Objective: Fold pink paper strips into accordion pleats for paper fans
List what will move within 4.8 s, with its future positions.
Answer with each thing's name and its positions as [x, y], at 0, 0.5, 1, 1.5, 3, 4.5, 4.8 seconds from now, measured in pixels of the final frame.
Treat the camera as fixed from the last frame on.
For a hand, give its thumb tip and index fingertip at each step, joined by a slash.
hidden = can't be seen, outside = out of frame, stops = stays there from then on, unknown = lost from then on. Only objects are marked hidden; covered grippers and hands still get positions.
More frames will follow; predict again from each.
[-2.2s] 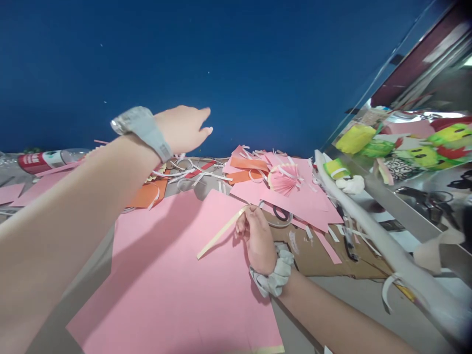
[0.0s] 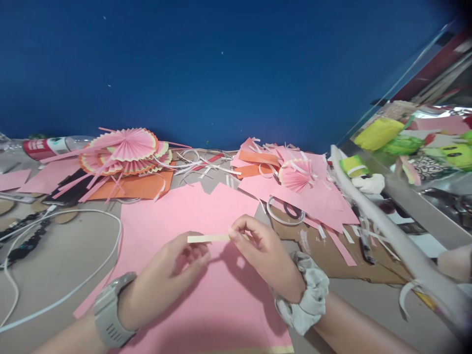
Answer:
pale yellow paper strip: [209, 238] [207, 240] [207, 242] [223, 263] [213, 257] [223, 258] [224, 256]
pink paper sheet with yellow edge: [232, 300] [232, 300] [232, 300] [232, 300] [232, 300] [253, 304] [244, 301]
left hand: [205, 250]/[210, 245] [214, 247]/[220, 252] [177, 223]/[186, 238] [199, 278]/[198, 298] [188, 229]/[189, 227] [224, 324]/[241, 307] [221, 329]/[227, 292]
right hand: [232, 231]/[234, 241] [231, 232]/[233, 243] [232, 234]/[235, 244] [240, 222]/[230, 226] [227, 258]/[224, 265] [222, 253]/[226, 263] [223, 253]/[228, 262]

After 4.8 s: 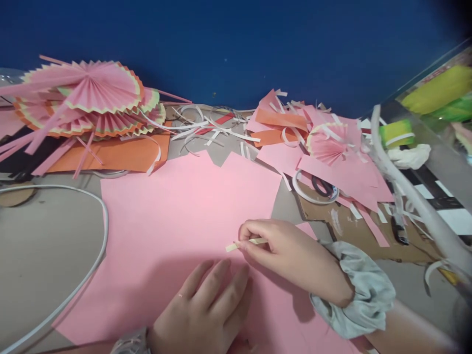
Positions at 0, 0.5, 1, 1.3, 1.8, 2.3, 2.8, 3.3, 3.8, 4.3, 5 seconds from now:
left hand: [250, 328]/[252, 284] [252, 327]/[253, 282] [251, 327]/[253, 282] [252, 323]/[252, 280] [250, 323]/[252, 280] [250, 323]/[253, 279] [248, 323]/[253, 280] [249, 321]/[254, 278] [250, 323]/[254, 277] [250, 326]/[252, 281] [224, 287]/[223, 262]

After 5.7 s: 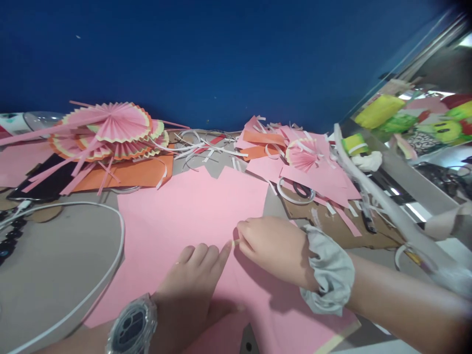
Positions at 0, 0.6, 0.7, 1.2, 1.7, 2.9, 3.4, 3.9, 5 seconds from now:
pale yellow paper strip: [237, 242] [242, 240] [243, 240] [244, 243] [244, 245] [246, 239] stops
left hand: [239, 299]/[231, 245] [238, 298]/[231, 245] [234, 293]/[229, 245] [224, 292]/[219, 272] unknown
right hand: [248, 233]/[251, 247] [259, 224]/[265, 240] [259, 227]/[268, 240] [256, 231]/[269, 241] [260, 235]/[266, 242] [258, 233]/[266, 242] stops

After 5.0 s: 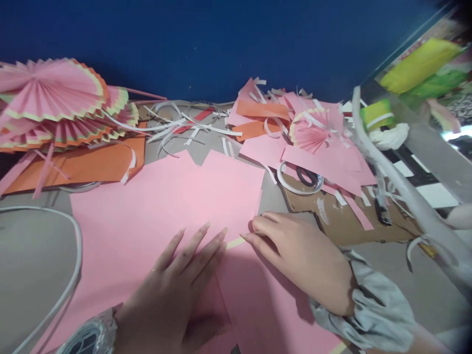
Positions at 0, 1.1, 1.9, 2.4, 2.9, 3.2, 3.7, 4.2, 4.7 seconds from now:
pink paper sheet with yellow edge: [273, 299] [267, 303] [263, 306] [265, 309] [265, 310] [265, 310] [265, 310] [265, 310] [259, 310]
left hand: [224, 313]/[226, 246] [214, 318]/[223, 259] [225, 326]/[234, 265] [229, 332]/[237, 267] [230, 337]/[237, 267] [229, 332]/[237, 267] [226, 333]/[236, 268] [229, 336]/[234, 270] [223, 328]/[239, 279]
right hand: [250, 232]/[260, 241] [250, 232]/[264, 245] [251, 231]/[264, 242] [251, 230]/[264, 240] [249, 231]/[262, 240] [252, 231]/[262, 238] [262, 226]/[265, 240] [265, 222]/[277, 235] [254, 235]/[259, 245]

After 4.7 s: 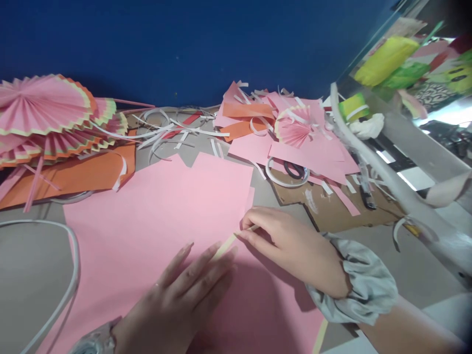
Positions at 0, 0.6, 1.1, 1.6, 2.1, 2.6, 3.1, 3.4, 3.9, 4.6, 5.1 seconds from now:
pale yellow paper strip: [227, 245] [224, 245] [225, 242] [225, 242] [226, 241] [225, 242] [224, 244] [226, 241] [228, 237] [227, 240] [214, 246]
pink paper sheet with yellow edge: [255, 301] [252, 301] [252, 302] [252, 302] [252, 302] [252, 302] [252, 302] [252, 302] [252, 302] [252, 302] [242, 303]
left hand: [222, 322]/[235, 273] [209, 315]/[239, 280] [197, 319]/[239, 282] [200, 319]/[238, 280] [197, 327]/[239, 283] [201, 321]/[240, 281] [199, 307]/[237, 277] [204, 311]/[239, 282] [214, 312]/[238, 278] [212, 315]/[238, 280] [225, 333]/[238, 277]
right hand: [246, 229]/[252, 238] [236, 233]/[244, 239] [233, 227]/[240, 235] [232, 227]/[238, 234] [232, 227]/[239, 234] [232, 227]/[237, 233] [236, 231]/[239, 235] [235, 233]/[238, 231] [234, 238]/[240, 231] [244, 228]/[250, 229] [228, 242]/[228, 249]

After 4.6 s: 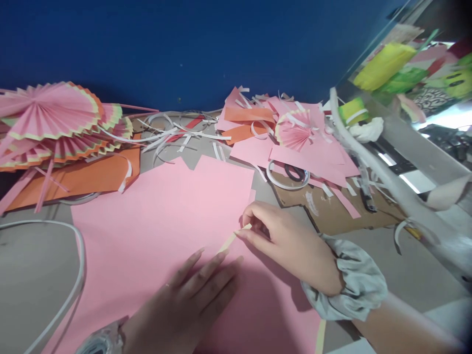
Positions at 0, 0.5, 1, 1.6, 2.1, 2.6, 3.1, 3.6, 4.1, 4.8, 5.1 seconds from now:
pale yellow paper strip: [229, 241] [217, 247] [214, 245] [217, 238] [219, 233] [220, 231] [215, 243] [215, 245] [210, 249] [214, 256] [214, 255]
pink paper sheet with yellow edge: [252, 303] [244, 304] [244, 298] [243, 299] [246, 295] [246, 295] [246, 295] [246, 295] [236, 292] [239, 301] [239, 301]
left hand: [214, 315]/[240, 281] [227, 334]/[240, 278] [231, 338]/[240, 276] [236, 341]/[242, 272] [231, 341]/[244, 275] [228, 332]/[243, 275] [232, 334]/[242, 275] [231, 337]/[242, 277] [203, 270]/[202, 256] [203, 266]/[198, 285] [203, 266]/[197, 285]
right hand: [246, 229]/[251, 230] [230, 243]/[231, 250] [231, 227]/[229, 230] [227, 228]/[224, 233] [233, 218]/[229, 218] [226, 230]/[228, 223] [226, 233]/[234, 233] [225, 228]/[231, 237] [226, 230]/[227, 237] [225, 245]/[221, 254] [230, 241]/[219, 252]

